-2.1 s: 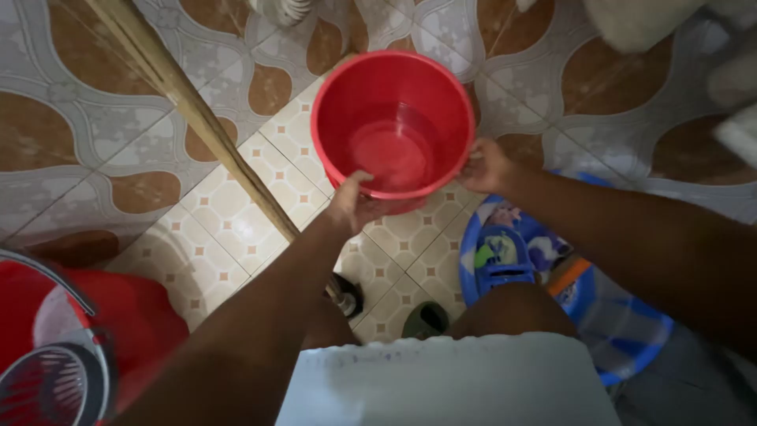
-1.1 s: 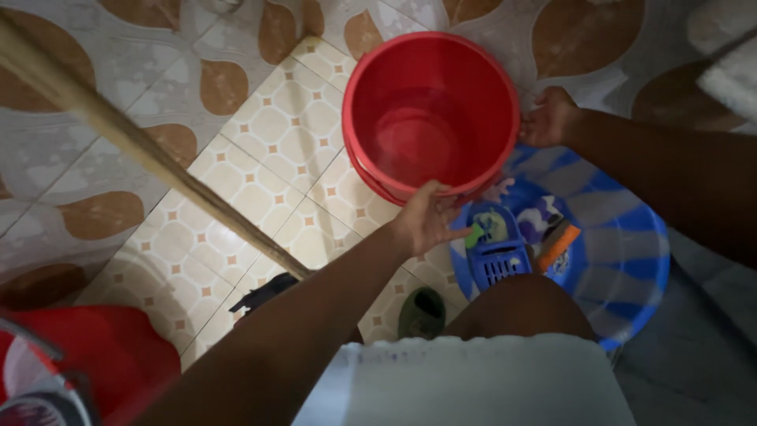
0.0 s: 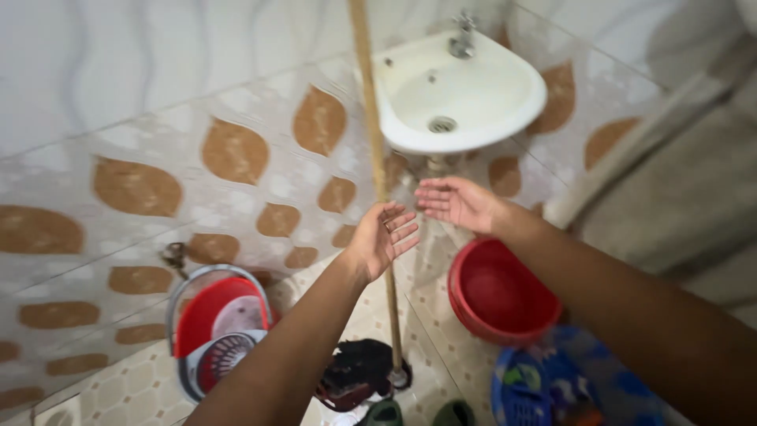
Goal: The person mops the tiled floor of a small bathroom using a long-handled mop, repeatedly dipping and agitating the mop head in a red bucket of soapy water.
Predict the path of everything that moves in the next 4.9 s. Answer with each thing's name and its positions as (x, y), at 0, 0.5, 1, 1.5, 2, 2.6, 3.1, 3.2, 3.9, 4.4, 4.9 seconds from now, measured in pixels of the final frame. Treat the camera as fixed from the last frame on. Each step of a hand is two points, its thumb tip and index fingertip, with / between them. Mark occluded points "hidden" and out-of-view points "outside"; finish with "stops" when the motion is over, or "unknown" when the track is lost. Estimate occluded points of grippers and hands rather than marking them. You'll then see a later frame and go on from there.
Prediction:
wooden-handled mop with dark strands: (380, 178) (375, 129) (328, 149) (253, 169) (282, 162) (338, 123) (334, 147) (323, 155) (190, 259) (193, 296) (262, 265)
left hand: (391, 204)/(405, 207) (291, 142)/(312, 145) (216, 102)/(222, 104) outside/(171, 15) outside outside (261, 74)/(272, 93) (227, 84)/(245, 101) outside outside (58, 239)/outside
right hand: (439, 180)/(422, 185) (366, 129)/(375, 134) (329, 176)/(335, 170) (304, 229)/(304, 222) (319, 222)/(316, 219) (358, 177)/(350, 163) (356, 177)/(360, 170) (341, 187)/(344, 179) (235, 299)/(233, 287) (268, 318)/(242, 307) (327, 276)/(315, 266)

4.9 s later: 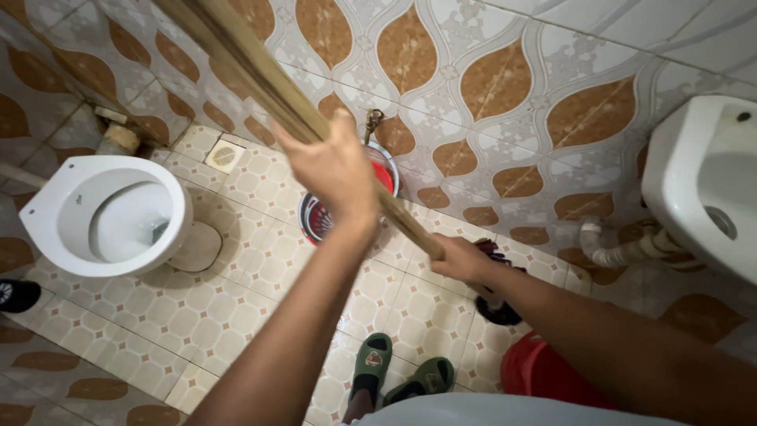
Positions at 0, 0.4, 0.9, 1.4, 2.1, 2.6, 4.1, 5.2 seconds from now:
wooden-handled mop with dark strands: (412, 230) (467, 253) (496, 214) (420, 181) (323, 198) (373, 230) (448, 201) (362, 186)
left hand: (337, 117)/(271, 110) (432, 190)/(418, 194) (507, 100)/(495, 114) (420, 25)/(405, 26) (213, 18)/(191, 22) (278, 69)/(230, 26) (476, 77)/(458, 69) (359, 73)/(345, 75)
right hand: (432, 266)/(430, 251) (489, 283)/(487, 269) (484, 238)/(497, 236) (411, 205)/(426, 210) (332, 235)/(338, 237) (385, 267)/(377, 247) (443, 243)/(449, 241) (361, 215)/(368, 214)

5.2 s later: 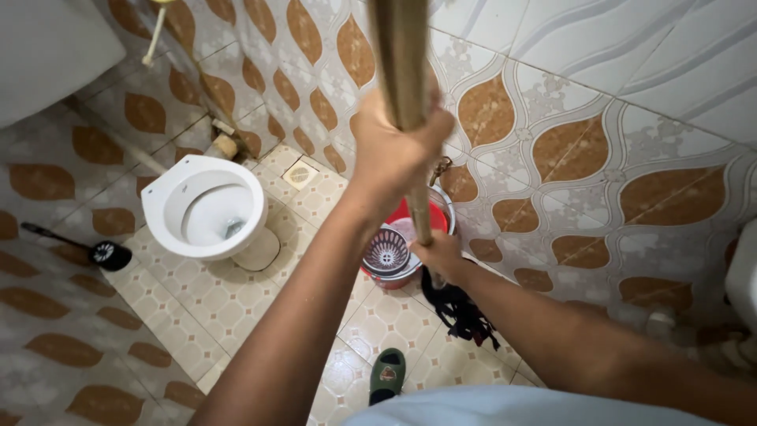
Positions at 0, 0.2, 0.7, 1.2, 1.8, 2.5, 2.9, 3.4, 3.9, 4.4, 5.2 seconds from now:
wooden-handled mop with dark strands: (420, 215) (410, 237) (451, 297) (497, 293) (471, 242) (412, 206) (399, 230) (436, 275) (512, 301) (544, 317) (581, 305)
left hand: (446, 117)/(435, 117) (402, 89)/(384, 88) (406, 181)/(377, 162) (496, 182)/(478, 191) (470, 145)/(457, 150) (404, 111)/(388, 124) (389, 104)/(379, 135) (410, 132)/(397, 151) (488, 191)/(476, 193) (521, 230)/(517, 241) (614, 220)/(598, 226)
right hand: (410, 245)/(416, 246) (406, 274)/(408, 268) (458, 336)/(461, 328) (498, 330)/(503, 325) (473, 280)/(481, 285) (414, 232)/(417, 235) (397, 260)/(404, 266) (433, 316)/(437, 311) (507, 339)/(508, 328) (545, 350)/(544, 340) (565, 329)/(569, 341)

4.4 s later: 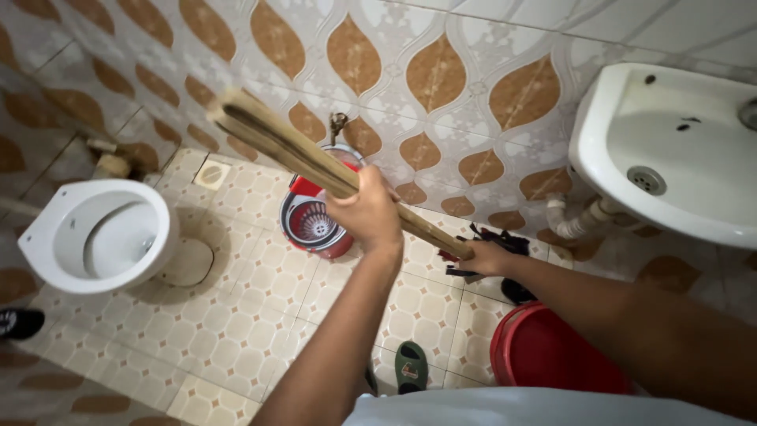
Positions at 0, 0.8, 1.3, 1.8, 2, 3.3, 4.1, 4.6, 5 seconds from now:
wooden-handled mop with dark strands: (435, 237) (463, 217) (416, 193) (301, 214) (248, 240) (374, 246) (321, 213) (288, 170) (238, 197)
left hand: (369, 167)/(369, 178) (439, 135)/(428, 144) (395, 98)/(374, 113) (214, 105)/(198, 129) (115, 125)/(115, 158) (284, 166)/(282, 181) (226, 118)/(207, 134) (196, 109)/(175, 105) (103, 70)/(101, 86)
right hand: (457, 265)/(456, 257) (470, 242)/(478, 250) (422, 218)/(427, 227) (319, 234)/(325, 232) (276, 260)/(286, 262) (413, 282)/(420, 281) (356, 251)/(368, 252) (320, 202)/(328, 204) (283, 236)/(289, 236)

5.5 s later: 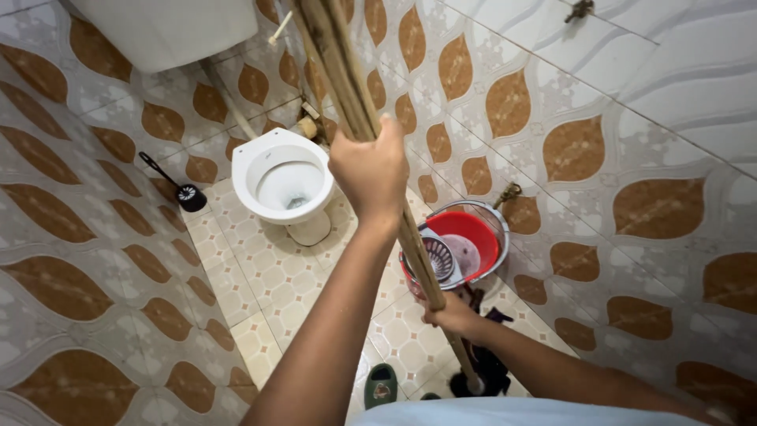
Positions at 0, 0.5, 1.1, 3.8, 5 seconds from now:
wooden-handled mop with dark strands: (419, 260) (496, 296) (493, 288) hidden (518, 235)
red mop bucket with grey wringer: (453, 248) (453, 248) (453, 248) (439, 247) (410, 314)
left hand: (386, 114)/(383, 134) (486, 156)/(478, 165) (513, 201)/(503, 216) (400, 248)/(410, 254) (333, 307)/(341, 307)
right hand: (425, 319)/(417, 300) (491, 343)/(493, 338) (480, 322)/(488, 321) unknown

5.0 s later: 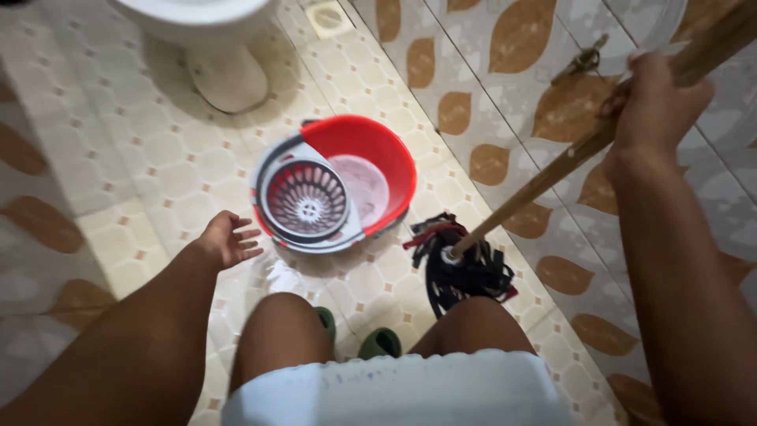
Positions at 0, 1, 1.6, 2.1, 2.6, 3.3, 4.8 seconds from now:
wooden-handled mop with dark strands: (580, 151) (594, 113) (735, 49) hidden hidden outside (635, 83)
left hand: (237, 220)/(251, 223) outside/(691, 41) unknown
right hand: (636, 62)/(641, 71) (549, 139)/(543, 144) (525, 167)/(524, 182) outside outside (476, 128)/(481, 118) (473, 195)/(481, 202)

